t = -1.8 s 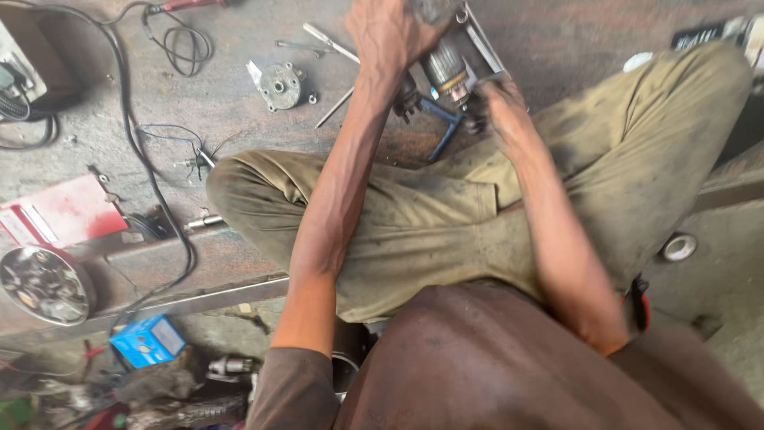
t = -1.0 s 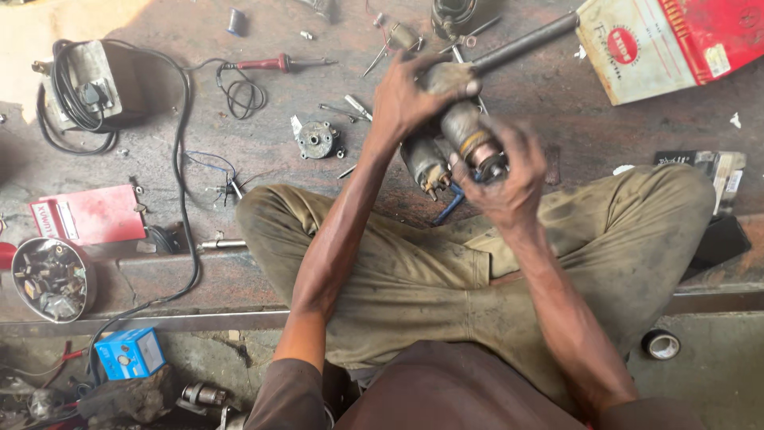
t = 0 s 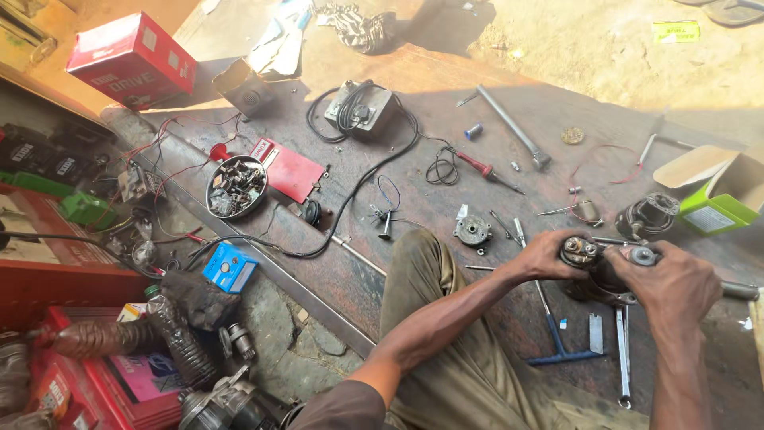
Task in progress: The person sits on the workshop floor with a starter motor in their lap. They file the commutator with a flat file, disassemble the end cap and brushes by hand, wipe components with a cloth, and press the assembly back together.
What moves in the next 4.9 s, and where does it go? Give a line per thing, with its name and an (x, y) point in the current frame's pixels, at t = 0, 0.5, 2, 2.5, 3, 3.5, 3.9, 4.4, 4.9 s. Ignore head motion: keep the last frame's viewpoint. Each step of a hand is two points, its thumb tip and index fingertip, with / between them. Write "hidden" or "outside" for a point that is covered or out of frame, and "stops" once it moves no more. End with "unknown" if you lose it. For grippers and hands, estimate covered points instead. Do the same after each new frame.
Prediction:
cylindrical field housing with brush holder: (648, 216) (648, 216) (648, 216) (706, 252) (721, 414) (669, 377) (695, 394) (678, 339) (555, 337)
left hand: (588, 276)/(595, 238) (600, 274)/(611, 235) (549, 267)/(571, 219) (552, 251)/(570, 205) outside/(663, 344) (608, 373)/(624, 323) (620, 385)/(647, 363) (553, 310)/(571, 241) (524, 295)/(569, 310)
right hand: (612, 255)/(647, 254) (608, 288)/(643, 245) (596, 239)/(690, 196) (662, 259)/outside outside/(752, 358) outside (631, 403)/(701, 362) (620, 369)/(698, 308) (546, 371)/(635, 340)

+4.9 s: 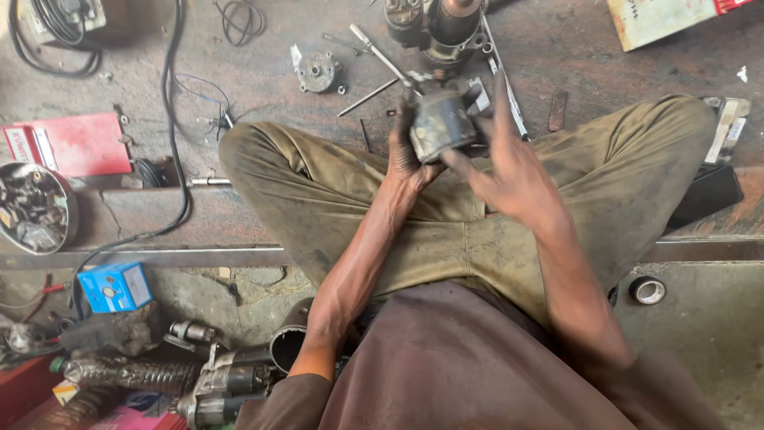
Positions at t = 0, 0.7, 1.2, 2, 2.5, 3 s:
cylindrical field housing with brush holder: (441, 123) (402, 99) (411, 93) (376, 97) (383, 97) (421, 146)
left hand: (400, 101)/(447, 86) (367, 79)/(389, 73) (381, 69)/(398, 69) (343, 75)/(366, 66) (354, 74)/(369, 60) (353, 132)/(437, 107)
right hand: (447, 159)/(503, 75) (513, 149)/(524, 117) (488, 150)/(493, 130) outside outside (536, 152)/(530, 129)

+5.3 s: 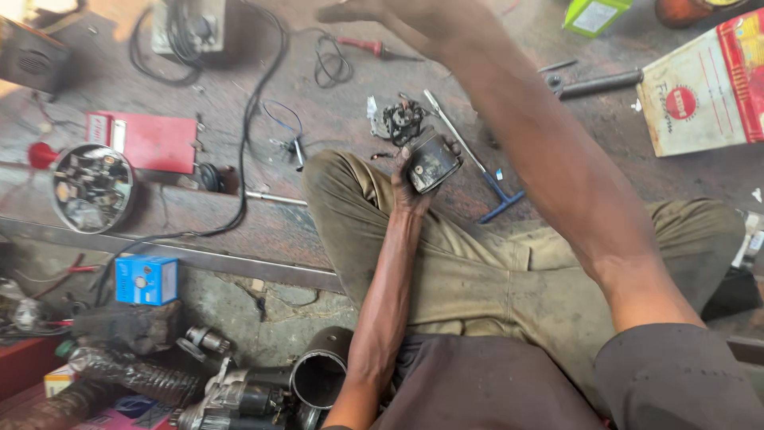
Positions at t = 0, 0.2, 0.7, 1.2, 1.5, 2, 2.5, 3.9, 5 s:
cylindrical field housing with brush holder: (429, 160) (460, 166) (499, 209) (496, 206) (504, 206) (505, 206) (505, 207) (514, 208) (512, 223)
left hand: (409, 149)/(434, 133) (469, 190)/(464, 148) (505, 239)/(498, 182) (508, 237)/(500, 178) (516, 240)/(509, 178) (517, 233)/(503, 176) (519, 243)/(509, 190) (532, 251)/(513, 184) (519, 264)/(506, 200)
right hand: (373, 21)/(362, 13) (529, 128)/(522, 99) (528, 217)/(537, 192) (504, 226)/(536, 190) (508, 228)/(532, 178) (493, 220)/(518, 183) (513, 231)/(533, 186) (538, 227)/(557, 189) (511, 243)/(540, 208)

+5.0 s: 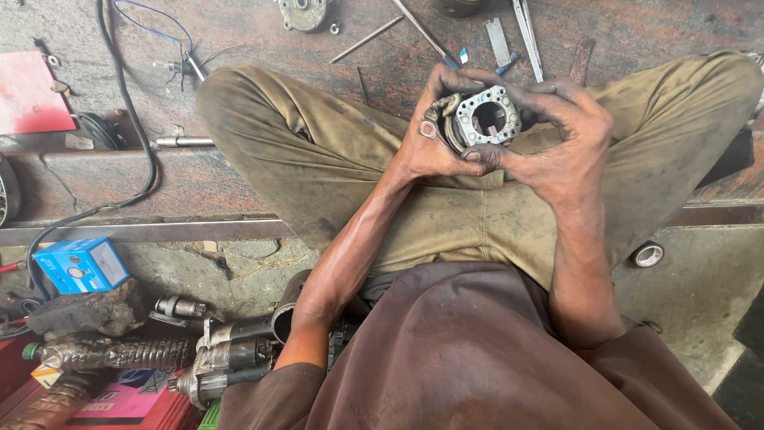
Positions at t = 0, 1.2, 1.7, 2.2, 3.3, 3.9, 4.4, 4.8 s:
cylindrical field housing with brush holder: (481, 121) (451, 103) (434, 58) (441, 89) (379, 39) (458, 124) (441, 122) (380, 80)
black and white striped cloth: hidden outside (534, 63) (476, 124) (538, 102) (468, 102) (464, 165) (509, 97)
left hand: (491, 168)/(472, 90) (472, 128)/(451, 50) (391, 56)/(408, 6) (458, 119)/(420, 39) (318, 28)/outside (445, 152)/(468, 62) (374, 114)/(456, 31) (311, 58)/(370, 13)
right hand: (481, 146)/(514, 96) (519, 13)/outside (522, 149)/(574, 84) (494, 27)/(485, 22) (593, 128)/(603, 94) (444, 194)/(447, 124) (481, 213)/(488, 169) (544, 153)/(554, 95)

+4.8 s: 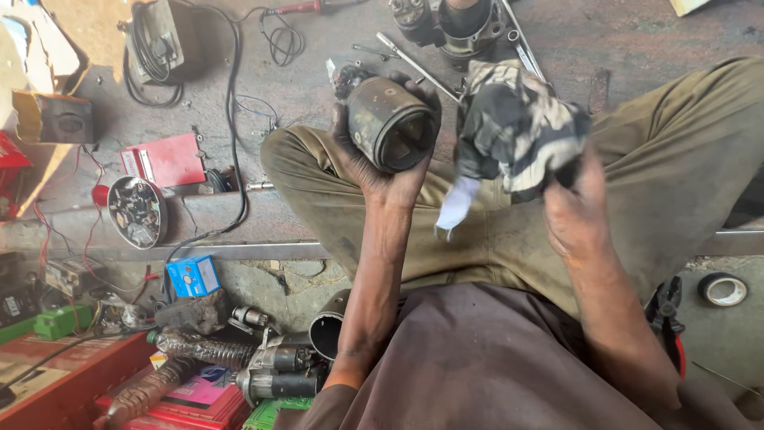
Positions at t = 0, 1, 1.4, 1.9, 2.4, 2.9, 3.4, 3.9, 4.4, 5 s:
starter motor body with armature and solenoid: (448, 20) (448, 20) (448, 20) (448, 20) (459, 13) (458, 16) (473, 17) (462, 27) (469, 31) (464, 25)
cylindrical field housing with brush holder: (388, 122) (472, 97) (545, 17) outside outside outside (529, 16) (522, 17) (502, 16) (491, 14)
black and white striped cloth: (519, 129) (500, 123) (493, 122) stops
left hand: (333, 111)/(378, 76) (510, 147)/(438, 34) (472, 45)/outside outside outside outside (434, 2)/outside (469, 31)/outside (484, 85)/outside (470, 32)/outside
right hand: (535, 168)/(542, 118) (466, 169)/(485, 32) (499, 83)/outside (572, 9)/outside (503, 58)/outside (522, 55)/outside (487, 65)/outside (491, 79)/outside (481, 77)/outside (475, 60)/outside

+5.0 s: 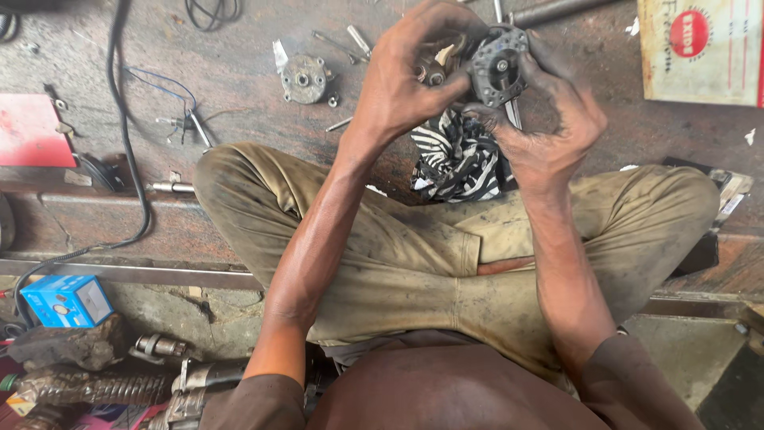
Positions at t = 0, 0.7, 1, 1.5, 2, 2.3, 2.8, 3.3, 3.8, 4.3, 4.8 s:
starter motor body with armature and solenoid: (463, 69) (464, 69) (458, 75) (459, 106) (430, 144) (426, 141) (431, 141) (440, 140) (433, 126) (449, 135) (455, 140)
cylindrical field housing with brush holder: (495, 66) (500, 64) (497, 67) (512, 100) (460, 141) (456, 139) (464, 137) (467, 141) (452, 132) (468, 144) (465, 153)
left hand: (465, 72)/(474, 26) (474, 64)/(484, 41) (464, 144)/(454, 16) (468, 147)/(459, 60) (440, 173)/(439, 111) (435, 168)/(432, 112) (441, 153)/(442, 108) (462, 152)/(431, 80) (453, 131)/(427, 85) (454, 151)/(455, 118) (449, 153)/(449, 127)
right hand: (468, 112)/(521, 59) (504, 121)/(531, 70) (467, 130)/(552, 22) (460, 141)/(524, 54) (425, 170)/(468, 114) (422, 166)/(455, 117) (447, 183)/(479, 140) (471, 160)/(474, 156) (448, 167)/(460, 155) (464, 162)/(485, 119) (454, 172)/(480, 126)

